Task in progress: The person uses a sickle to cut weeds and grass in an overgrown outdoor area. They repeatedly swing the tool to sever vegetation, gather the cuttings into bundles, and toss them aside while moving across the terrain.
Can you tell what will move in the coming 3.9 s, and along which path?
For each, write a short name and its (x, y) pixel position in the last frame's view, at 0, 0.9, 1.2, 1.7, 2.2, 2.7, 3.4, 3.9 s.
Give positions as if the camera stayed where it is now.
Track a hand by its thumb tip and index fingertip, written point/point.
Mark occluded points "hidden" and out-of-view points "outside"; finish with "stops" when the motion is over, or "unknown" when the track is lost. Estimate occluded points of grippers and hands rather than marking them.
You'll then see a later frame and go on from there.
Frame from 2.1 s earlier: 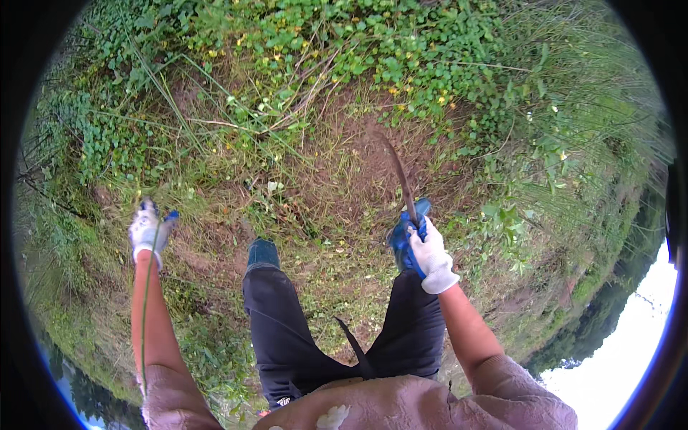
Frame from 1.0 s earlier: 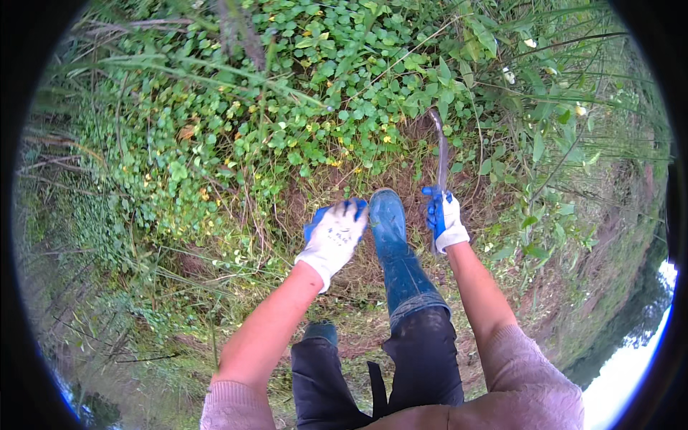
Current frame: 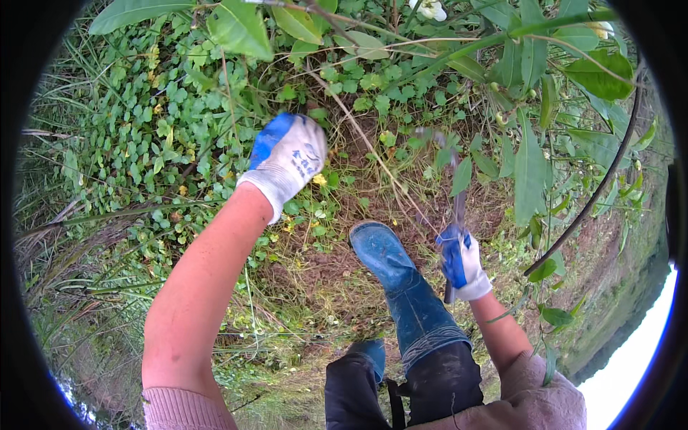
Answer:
curved metal sickle: (459, 199) (441, 172) (375, 118) (397, 186) (337, 113) (339, 140) (374, 209) (379, 231)
bundle of leafy weeds, grass and dry sticks: (274, 107) (272, 69) (298, 43) (271, 51) (238, 50) (218, 85) (173, 221) (178, 201)
left hand: (301, 147)/(304, 136) (297, 110)/(304, 93) (311, 83)/(345, 67) (286, 84)/(279, 86) (247, 84)/(281, 52) (241, 119)/(239, 120) (201, 254)/(203, 252) (234, 255)/(232, 193)
right hand: (449, 232)/(442, 234) (442, 205)/(435, 211) (378, 136)/(370, 139) (404, 211)/(399, 207) (342, 142)/(337, 144) (356, 173)/(357, 173) (394, 245)/(393, 230) (394, 258)/(394, 244)

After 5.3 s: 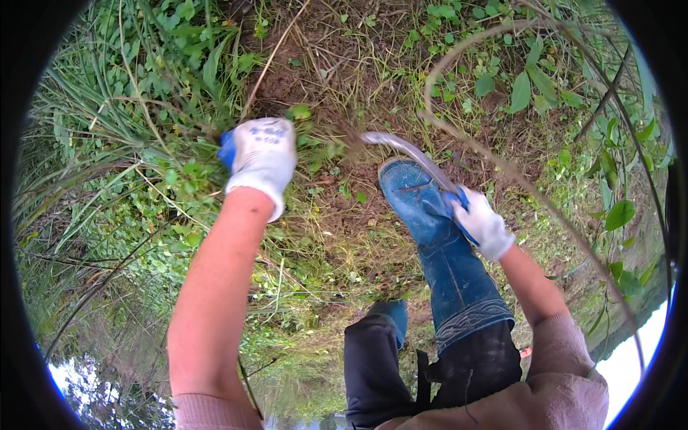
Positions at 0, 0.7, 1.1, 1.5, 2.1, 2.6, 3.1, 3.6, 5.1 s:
curved metal sickle: (432, 170) (317, 53) (326, 63) (299, 48) (284, 103) (311, 133) (219, 114) (225, 133) hidden
bundle of leafy weeds, grass and dry sticks: (210, 140) (154, 111) (155, 84) (143, 119) (135, 129) (133, 143) (98, 188) (120, 193) hidden
left hand: (274, 146)/(271, 142) (213, 83)/(238, 25) (203, 54)/(207, 49) (188, 100)/(191, 96) (181, 116)/(191, 65) (186, 135)/(185, 131) (147, 179)/(147, 147) (151, 191)/(153, 190) outside
right hand: (448, 197)/(443, 189) (327, 89)/(320, 88) (356, 106)/(352, 109) (324, 86)/(323, 93) (295, 136)/(300, 140) (338, 156)/(344, 154) (238, 130)/(252, 134) (251, 164)/(270, 167) outside

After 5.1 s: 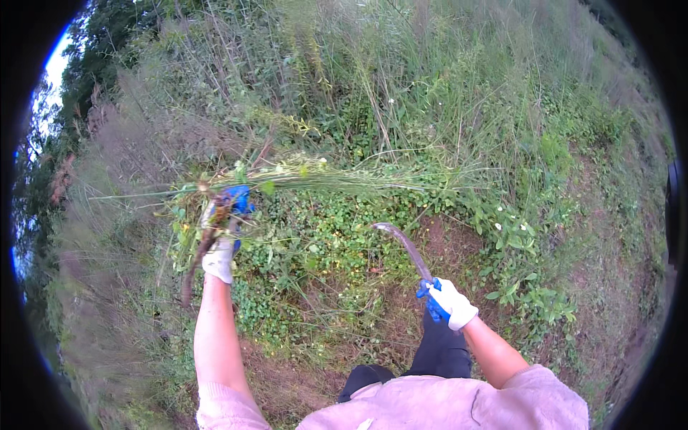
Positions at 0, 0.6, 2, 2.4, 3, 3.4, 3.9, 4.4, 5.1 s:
curved metal sickle: (417, 260) (296, 187) (208, 351) (212, 358) (252, 236) (255, 257) (210, 288) (237, 311) (218, 361)
bundle of leafy weeds, grass and dry sticks: (258, 188) (222, 265) (173, 379) (169, 378) outside outside outside outside (258, 387)
left hand: (235, 217)/(240, 208) (224, 292)/(221, 286) (189, 396)/(181, 379) (175, 388)/(165, 366) outside/(163, 415) outside outside unknown
right hand: (425, 283)/(423, 293) (317, 247)/(320, 211) (220, 354)/(200, 342) (229, 364)/(212, 353) (261, 257)/(270, 269) (240, 257)/(236, 272) (238, 318)/(240, 320) (274, 326)/(267, 311) (319, 374)/(310, 363)

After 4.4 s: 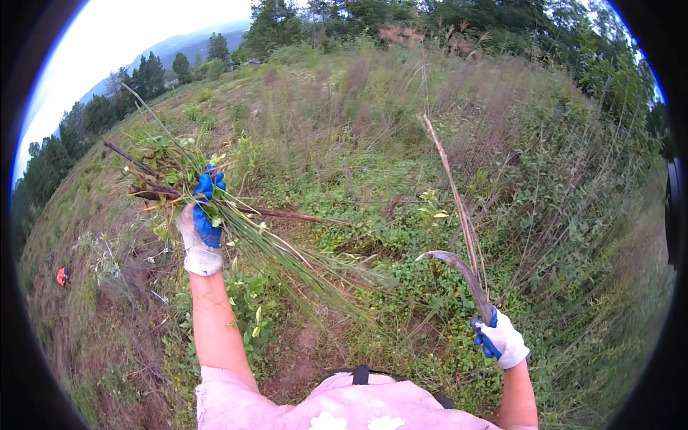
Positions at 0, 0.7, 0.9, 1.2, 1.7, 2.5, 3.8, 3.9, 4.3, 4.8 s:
curved metal sickle: (476, 288) (427, 277) (412, 276) (412, 283) (443, 288) (448, 312) (464, 287) (480, 290) (459, 327) (493, 318)
bundle of leafy weeds, grass and dry sticks: (231, 213) (420, 321) (431, 326) (426, 335) (441, 341) (301, 153) (374, 250) (376, 247) (399, 259) (393, 244)
left hand: (203, 187)/(209, 173) (403, 335)/(426, 318) (421, 356)/(437, 329) (414, 354)/(436, 329) (407, 355)/(420, 347) (197, 121)/(206, 97) (260, 181)/(286, 150) (254, 175)/(270, 151) (276, 189)/(288, 184) (277, 164)/(289, 162)
right hand: (476, 324)/(479, 313) (448, 370)/(446, 358) (452, 363)/(444, 358) (462, 349)/(444, 352) (463, 349)/(447, 347) (436, 313)/(425, 309) (457, 286)/(453, 287) (461, 290)/(455, 288) (454, 341)/(440, 334) (473, 340)/(467, 342)

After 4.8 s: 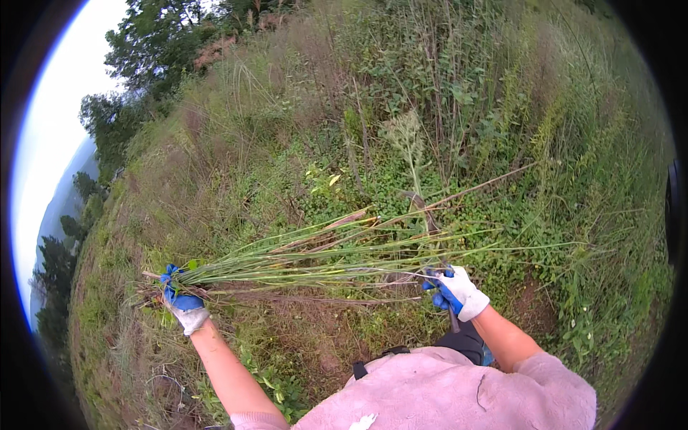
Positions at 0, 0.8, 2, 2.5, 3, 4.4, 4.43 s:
curved metal sickle: (435, 242) (370, 215) (344, 264) (388, 277) (406, 281) (500, 394) (501, 394)
bundle of leafy weeds, grass and dry sticks: (285, 263) (351, 266) (341, 299) (254, 280) (150, 411) hidden hidden
left hand: (161, 276)/(167, 265) (373, 290)/(383, 254) (394, 316)/(407, 297) (317, 303)/(322, 289) (200, 422)/(191, 425) (370, 324)/(369, 324) (372, 326)/(372, 325)
right hand: (433, 275)/(430, 279) (428, 254)/(423, 261) (437, 287)/(427, 294) (426, 291)/(416, 299) (414, 293)/(407, 303) (493, 404)/(488, 407) (494, 404)/(488, 407)

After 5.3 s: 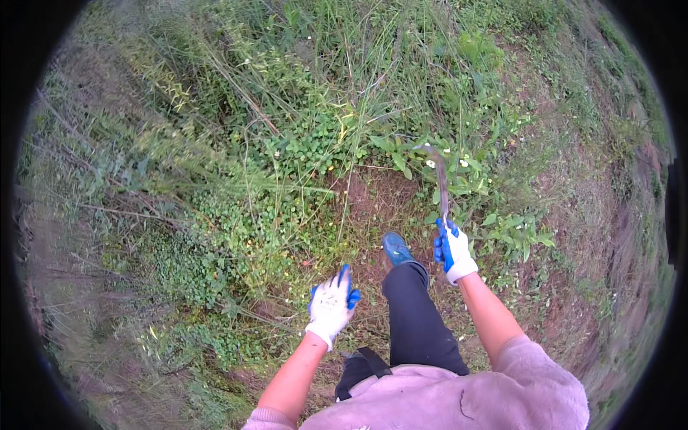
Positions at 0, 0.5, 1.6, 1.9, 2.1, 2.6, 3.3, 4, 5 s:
curved metal sickle: (443, 193) (400, 103) (462, 285) (454, 295) (497, 293) (543, 211) (525, 354) (418, 319) (277, 235)
bunch of long green grass stalks: (349, 118) (349, 118) (324, 235) (286, 267) (247, 282) (368, 168) (297, 214) (243, 328) (215, 267)
left hand: (356, 296)/(345, 268) (373, 141)/(392, 133) (383, 232)/(382, 230) (351, 279)/(351, 273) (310, 304)/(311, 293) (453, 219)/(469, 208) (353, 249)/(354, 245) (267, 343)/(268, 325) (233, 244)/(240, 229)
right hand: (443, 224)/(439, 224) (404, 119)/(403, 123) (478, 332)/(476, 315) (462, 342)/(454, 331) (487, 332)/(479, 323) (543, 238)/(533, 238) (516, 404)/(506, 400) (422, 371)/(415, 371) (296, 249)/(304, 250)

